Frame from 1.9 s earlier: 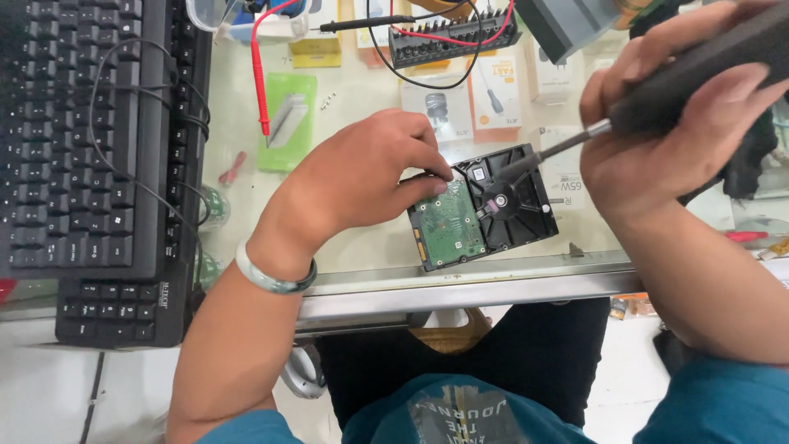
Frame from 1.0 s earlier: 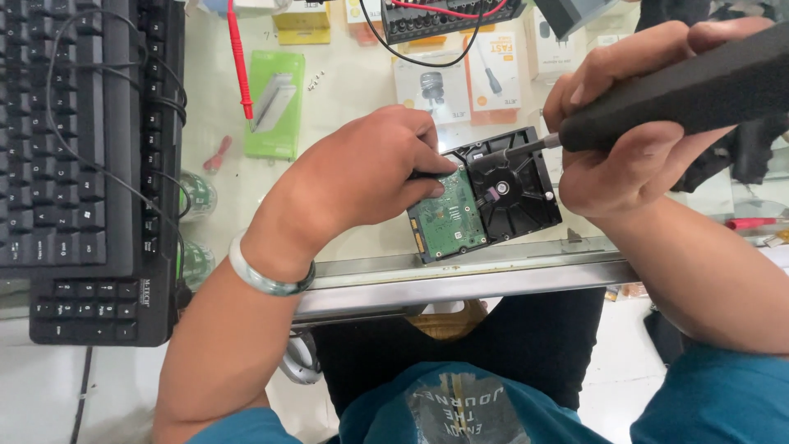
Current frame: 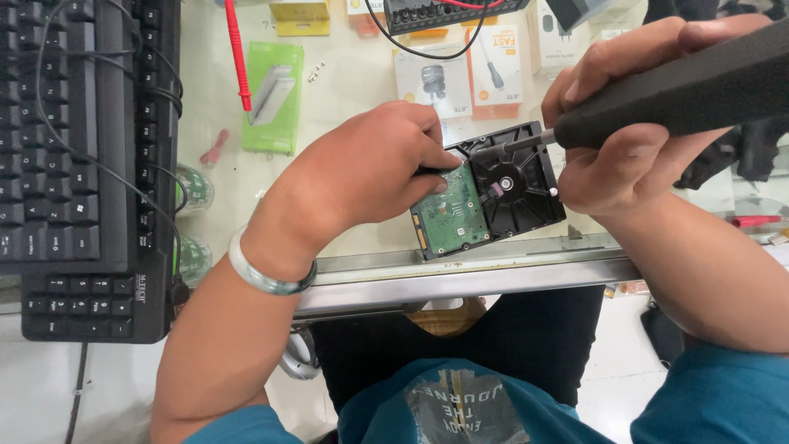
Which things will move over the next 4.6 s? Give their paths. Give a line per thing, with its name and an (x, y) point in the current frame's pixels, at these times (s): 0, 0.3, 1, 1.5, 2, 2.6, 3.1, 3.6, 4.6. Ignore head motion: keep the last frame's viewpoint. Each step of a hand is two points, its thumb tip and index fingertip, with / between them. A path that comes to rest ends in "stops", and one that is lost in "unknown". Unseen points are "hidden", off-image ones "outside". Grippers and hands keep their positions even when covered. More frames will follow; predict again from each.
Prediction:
black-handled screwdriver: (635, 109) (631, 116) (635, 142) (631, 160) (625, 156) (611, 94) (589, 84) (588, 89) (587, 97)
right hand: (634, 138)/(674, 50) (630, 141)/(673, 54) (586, 185)/(654, 95) (546, 198)/(636, 116) (512, 194)/(515, 138) (472, 125)/(752, 39) (541, 135)/(711, 32) unknown

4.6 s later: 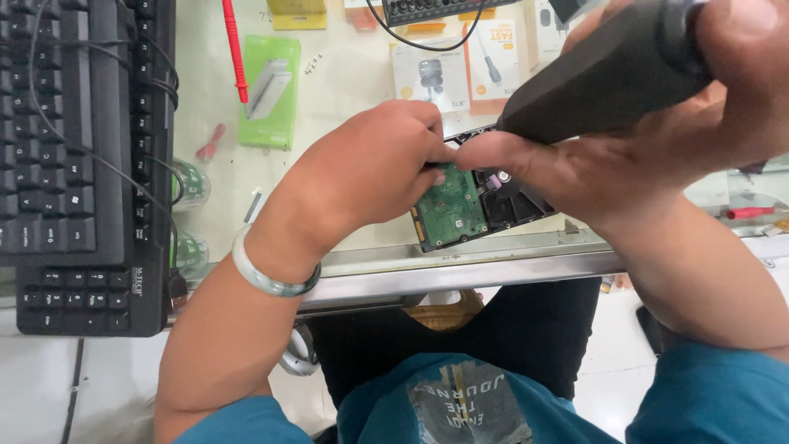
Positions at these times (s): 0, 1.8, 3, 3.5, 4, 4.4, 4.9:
black-handled screwdriver: (592, 80) (586, 49) (615, 23) (614, 27) (612, 35) (614, 50) (618, 30)
right hand: (462, 146)/(710, 39) (594, 112)/(748, 8) (607, 80)/outside (611, 89)/outside (604, 113)/outside (619, 132)/outside (638, 82)/outside

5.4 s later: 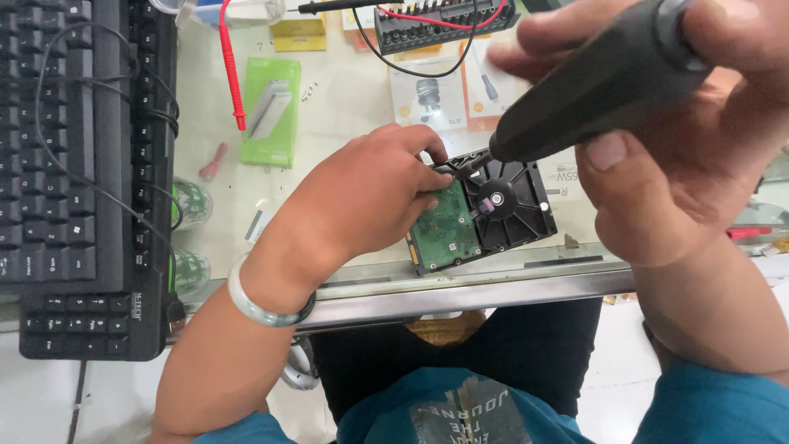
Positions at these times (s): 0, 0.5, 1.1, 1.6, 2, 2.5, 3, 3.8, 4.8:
black-handled screwdriver: (586, 84) (568, 94) (581, 121) (544, 98) (544, 91) (545, 105) (552, 104) (619, 98) (695, 66)
left hand: (432, 192)/(445, 186) (429, 192)/(441, 189) (429, 193)/(444, 188) (434, 191)/(444, 188) (428, 192)/(445, 193) (430, 191)/(440, 195) (430, 192)/(442, 192) (322, 85)/(328, 59) (449, 114)/(421, 13)
right hand: (605, 132)/(693, 25) (559, 155)/(660, 34) (509, 190)/(674, 70) (516, 164)/(632, 49) (509, 154)/(612, 22) (509, 176)/(620, 61) (507, 167)/(626, 46) (695, 117)/(645, 55) outside

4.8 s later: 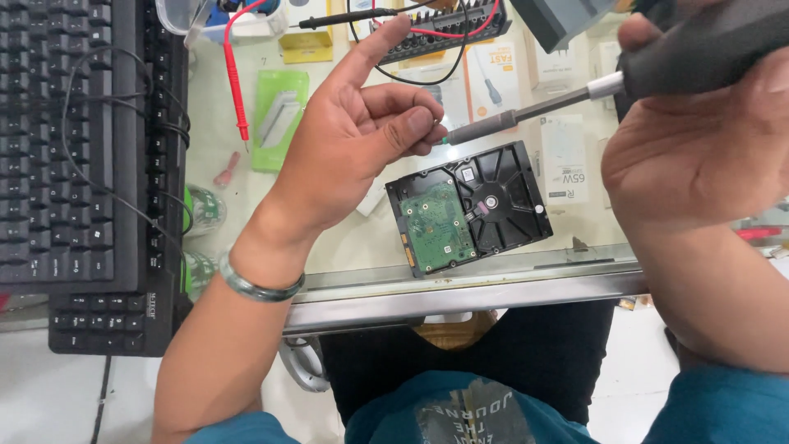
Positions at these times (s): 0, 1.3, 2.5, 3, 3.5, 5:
black-handled screwdriver: (672, 64) (668, 56) (651, 69) (482, 194) (538, 132) hidden
tiny silver screw: (438, 125) (428, 93) (427, 92) hidden hidden hidden
left hand: (429, 118)/(405, 23) (412, 96)/(414, 50) (406, 91)/(411, 64) (186, 304)/(177, 292) (309, 370)/(290, 361) (378, 367)/(373, 337)
right hand: (774, 74)/(770, 5) (770, 97)/outside (730, 103)/(765, 50) (483, 200)/(502, 217) (501, 154)/(515, 142) unknown

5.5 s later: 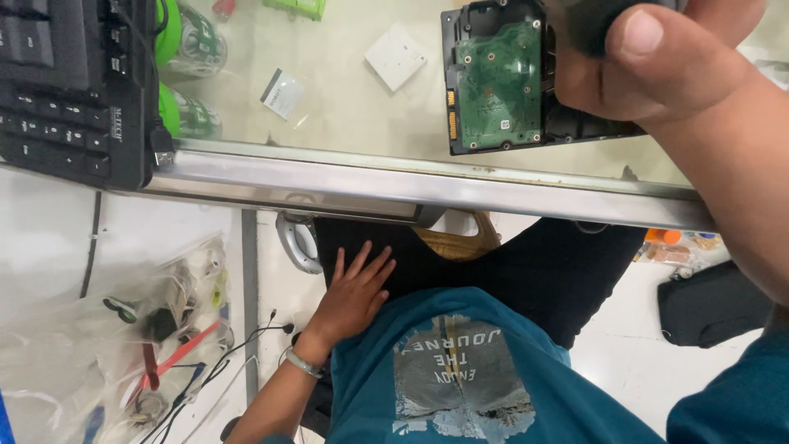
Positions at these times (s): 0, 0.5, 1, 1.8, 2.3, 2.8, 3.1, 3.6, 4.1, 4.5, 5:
black-handled screwdriver: hidden hidden outside outside outside outside (611, 27) (575, 155) (570, 150) (670, 18) outside
hard drive with green circuit board: (540, 76) (540, 76) (540, 76) (540, 76) (540, 76) (540, 76) (540, 76) (551, 70) (546, 73) outside outside
left hand: (387, 293)/(395, 262) (327, 291)/(319, 291) outside outside outside outside outside (514, 102)/(538, 38) (520, 125)/(530, 25) (502, 74)/outside (504, 4)/outside

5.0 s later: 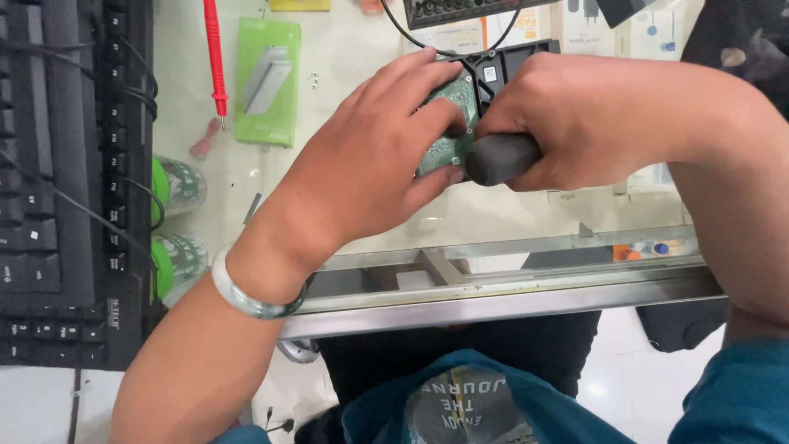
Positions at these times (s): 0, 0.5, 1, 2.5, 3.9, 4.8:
black-handled screwdriver: (505, 157) (495, 153) (491, 138) (496, 136) (733, 101) (714, 139)
hard drive with green circuit board: (478, 111) (474, 108) (471, 110) (472, 111) (498, 108) (501, 110)
left hand: (454, 172)/(447, 134) (454, 172)/(441, 144) (455, 173)/(441, 133) (452, 165)/(451, 135) (418, 145)/(493, 166) (421, 152)/(491, 165)
right hand: (520, 171)/(535, 164) (515, 166)/(529, 161) (492, 166)/(517, 159) (498, 168)/(522, 159) outside outside/(720, 103)

